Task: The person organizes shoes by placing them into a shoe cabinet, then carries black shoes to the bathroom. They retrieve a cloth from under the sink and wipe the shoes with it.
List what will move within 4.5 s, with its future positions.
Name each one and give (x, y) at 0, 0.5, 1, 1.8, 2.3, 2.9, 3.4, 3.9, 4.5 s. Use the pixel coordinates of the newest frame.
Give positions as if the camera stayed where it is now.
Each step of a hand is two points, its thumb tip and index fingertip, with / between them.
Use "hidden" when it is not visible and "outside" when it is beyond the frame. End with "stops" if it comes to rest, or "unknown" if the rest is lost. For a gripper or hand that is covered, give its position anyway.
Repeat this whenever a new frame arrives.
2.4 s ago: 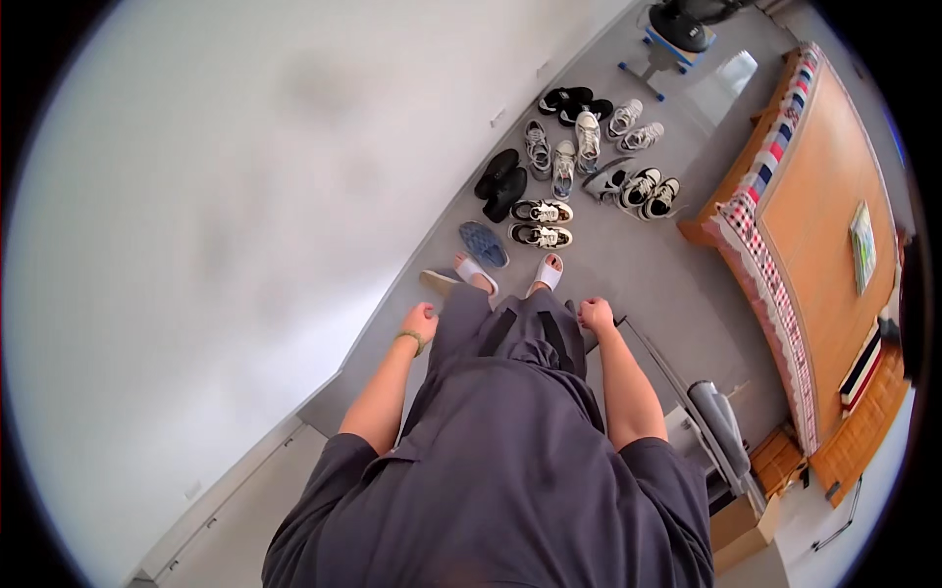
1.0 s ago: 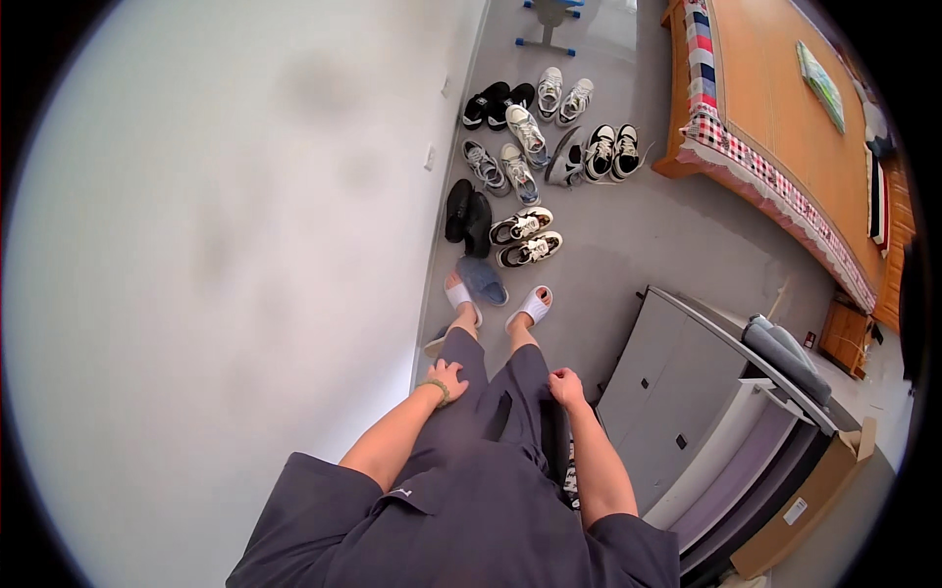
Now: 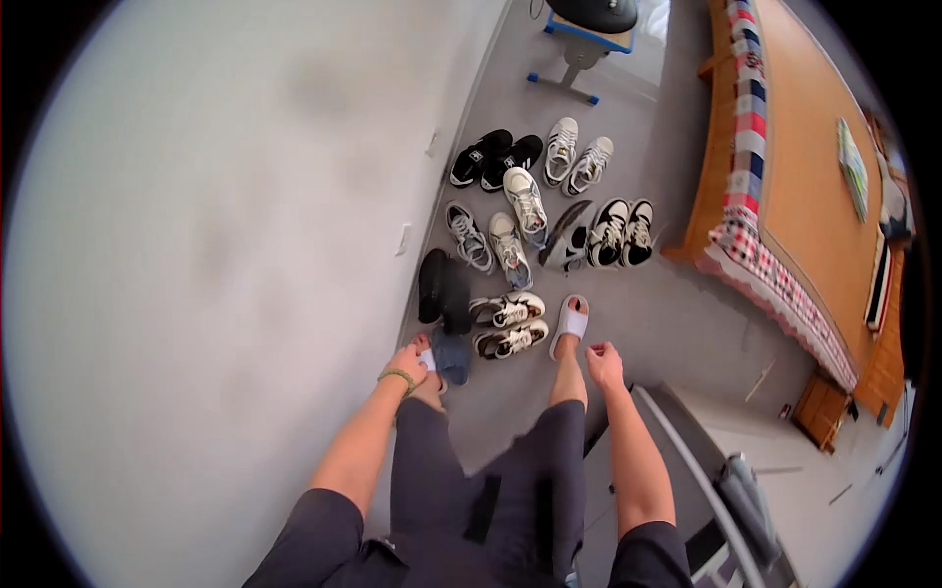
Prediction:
black sneaker with white stripes: (480, 156) (480, 156) (477, 161) (463, 318) (416, 401) (492, 564) outside outside outside
black sneaker with white stripes: (512, 159) (512, 159) (514, 163) (458, 380) (414, 444) outside outside outside outside
white sneaker with black stripes: (559, 150) (559, 150) (562, 159) (596, 329) outside outside outside outside outside
white sneaker with black stripes: (589, 166) (589, 166) (593, 168) (700, 332) outside outside outside hidden hidden
left hand: (424, 362)/(416, 353) (482, 219)/(482, 194) (482, 192)/(488, 180) (470, 354)/(450, 343) (451, 437)/(446, 405) (473, 578)/(451, 552) outside outside outside
right hand: (590, 349)/(596, 349) (581, 196)/(593, 204) (567, 179)/(586, 180) (625, 423)/(645, 405) outside outside outside outside outside

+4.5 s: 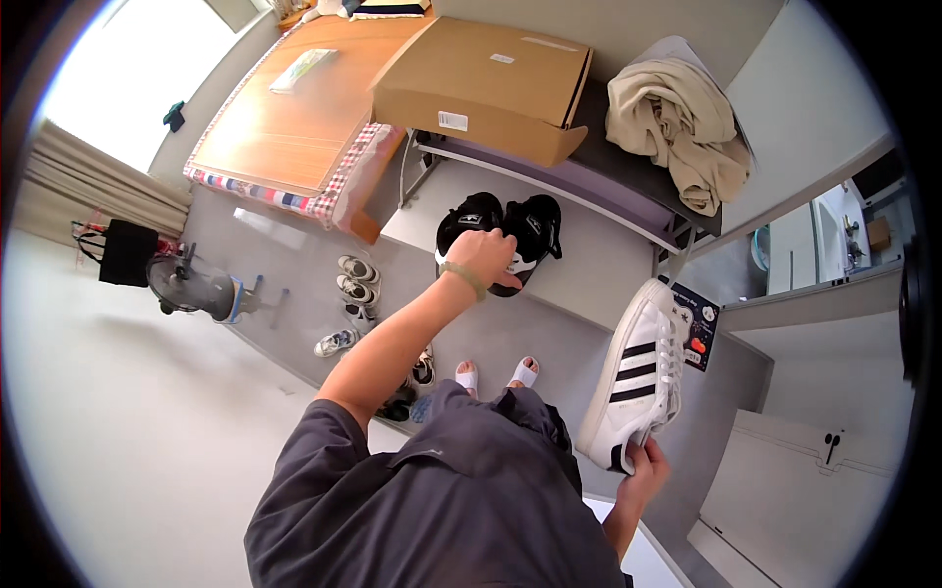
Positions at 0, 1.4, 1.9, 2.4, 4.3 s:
black sneaker with white stripes: (468, 228) (427, 190) stops
black sneaker with white stripes: (530, 235) (533, 222) (480, 197) (475, 206) (475, 206)
white sneaker with black stripes: (633, 375) (661, 345) (641, 339) (561, 298) (625, 322)
white sneaker with black stripes: hidden hidden hidden (622, 296) (585, 240)
left hand: (517, 286)/(498, 253) (526, 272)/(533, 231) (486, 226)/(479, 214) (553, 337)/(520, 273) (647, 298)/(655, 245)
right hand: (633, 447)/(634, 434) (651, 414)/(649, 397) (634, 410)/(633, 405) (594, 369)/(604, 360) (691, 356)/(648, 283)

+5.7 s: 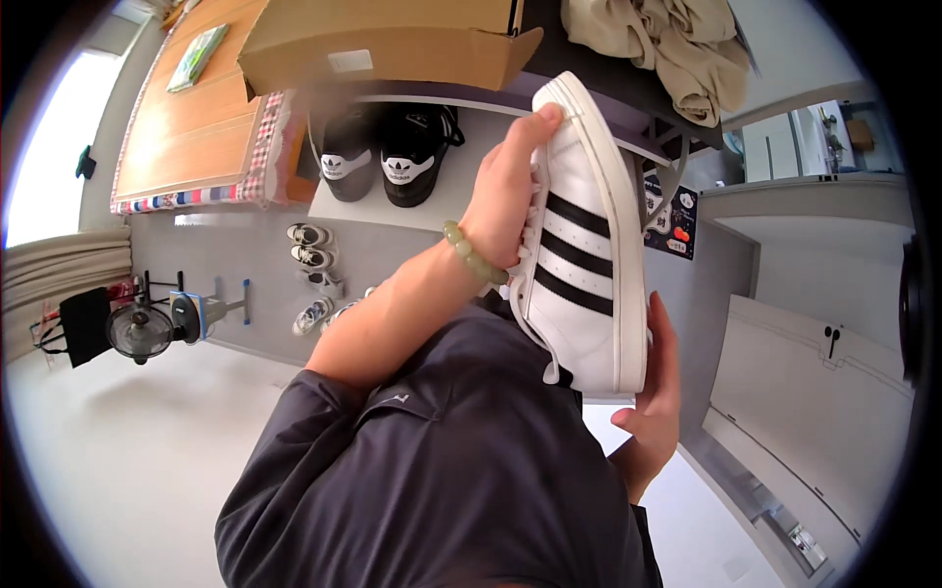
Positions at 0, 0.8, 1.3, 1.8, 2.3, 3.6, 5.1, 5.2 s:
white sneaker with black stripes: (583, 243) (670, 246) (561, 286) (495, 317) (488, 313) (550, 293) (482, 166) (480, 164)
left hand: (545, 111)/(580, 145) (538, 147)/(575, 150) (468, 353)/(454, 196) (445, 418)/(375, 316) (484, 408)/(395, 343) (477, 354)/(450, 257) (480, 240)/(458, 190) (484, 234)/(459, 180)
right hand: (613, 423)/(657, 295) (652, 358)/(720, 330) (685, 390)/(672, 319) (663, 298)/(618, 243) (597, 237)/(569, 181) (686, 320)/(666, 273) (493, 225)/(531, 186) (543, 233)/(589, 198)

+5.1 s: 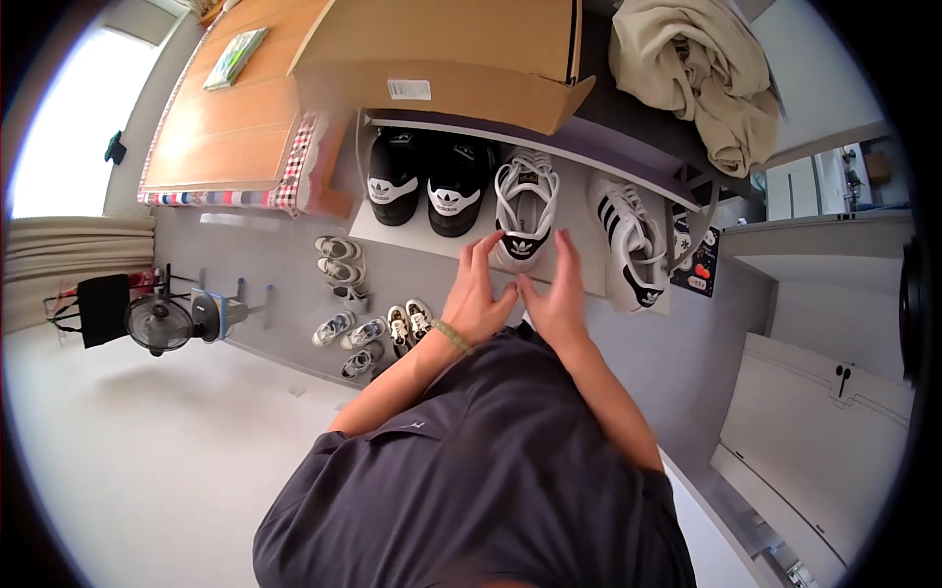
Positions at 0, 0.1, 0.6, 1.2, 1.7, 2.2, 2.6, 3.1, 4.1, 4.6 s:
white sneaker with black stripes: (523, 210) (521, 208) (518, 190) (516, 192) (514, 205) stops
white sneaker with black stripes: (630, 243) (630, 243) (613, 244) (572, 210) (575, 216) (573, 225) stops
left hand: (515, 286)/(497, 233) (520, 279)/(499, 224) (510, 237)/(496, 200) (513, 239)/(497, 198) (510, 260)/(493, 218) (457, 444)/(455, 437) (504, 451)/(505, 447) (428, 412)/(432, 408) (385, 352)/(381, 351) (396, 353)/(394, 354)
right hand: (528, 270)/(569, 233) (578, 283)/(627, 253) (594, 288)/(627, 274) (542, 248)/(576, 214) (563, 255)/(595, 220) (550, 367)/(541, 345) (537, 343)/(526, 320) (504, 366)/(503, 348) (433, 309)/(438, 306) (366, 300)/(367, 285)

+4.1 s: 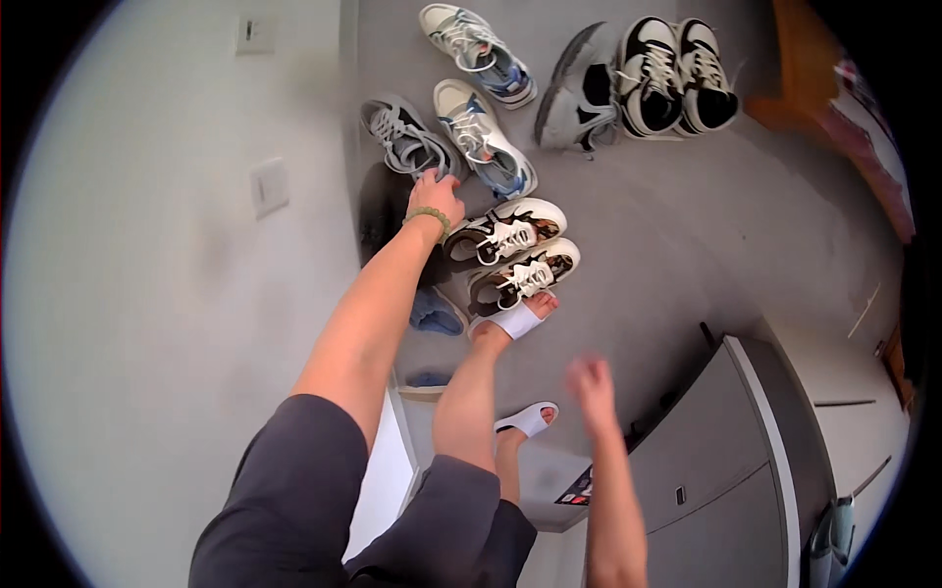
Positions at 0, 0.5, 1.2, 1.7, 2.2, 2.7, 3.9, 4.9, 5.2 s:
gray and black sneaker: (578, 91) (590, 93) (541, 486) outside outside outside stops
gray and black sneaker: (411, 141) (425, 146) (434, 155) stops
left hand: (461, 201)/(460, 183) (466, 232)/(462, 221) (383, 455)/(384, 438) (386, 430)/(395, 423) (461, 554)/(466, 535) (383, 536)/(392, 521) (394, 546)/(404, 533) (406, 547)/(413, 535) (379, 532)/(387, 519)
right hand: (580, 368)/(584, 361) (581, 142)/(612, 135) (520, 508)/(547, 483) outside outside outside outside outside outside

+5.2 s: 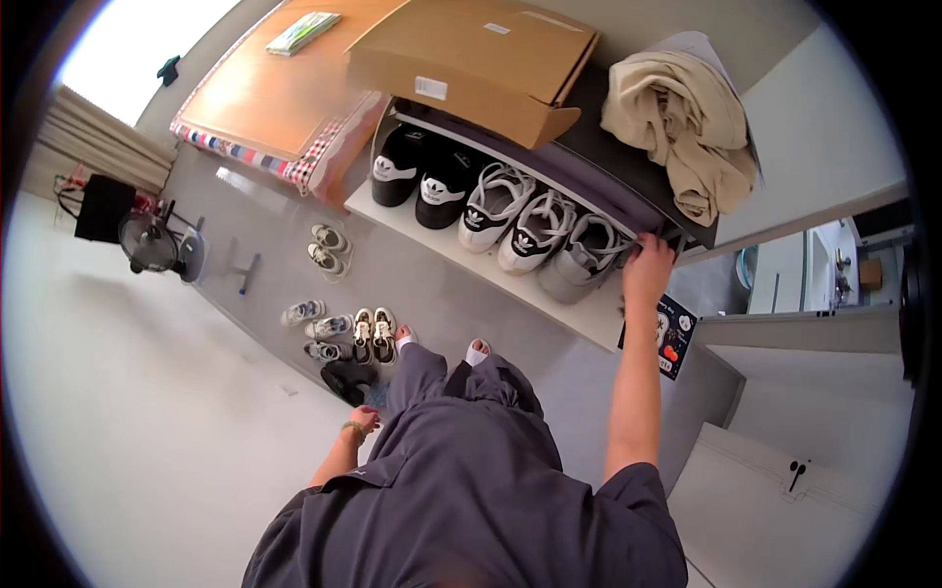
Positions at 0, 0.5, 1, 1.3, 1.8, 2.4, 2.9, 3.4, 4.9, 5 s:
cream sneaker with blue accents: (328, 326) (328, 326) (328, 326) (328, 326) (328, 326) (328, 326) (327, 330) (328, 317) (517, 436) (517, 439)
cream sneaker with blue accents: (303, 312) (303, 312) (303, 312) (303, 312) (303, 312) (303, 312) (322, 309) (340, 298) (493, 488) (492, 490)
left hand: (376, 413)/(380, 410) (385, 422)/(389, 420) (375, 425)/(380, 425) (342, 395)/(347, 395) (353, 344)/(354, 344) (353, 331)/(342, 326) (347, 327)/(344, 325) (351, 327)/(347, 321) (484, 281)/(484, 275) (482, 279)/(481, 274)
right hand: (638, 251)/(642, 234) (603, 286)/(610, 271) (383, 341)/(379, 320) (343, 312)/(345, 299) (346, 303)/(343, 296) (324, 306)/(309, 307) (336, 320)/(341, 309) (356, 315)/(363, 307) (516, 477)/(523, 480) (516, 479)/(523, 482)

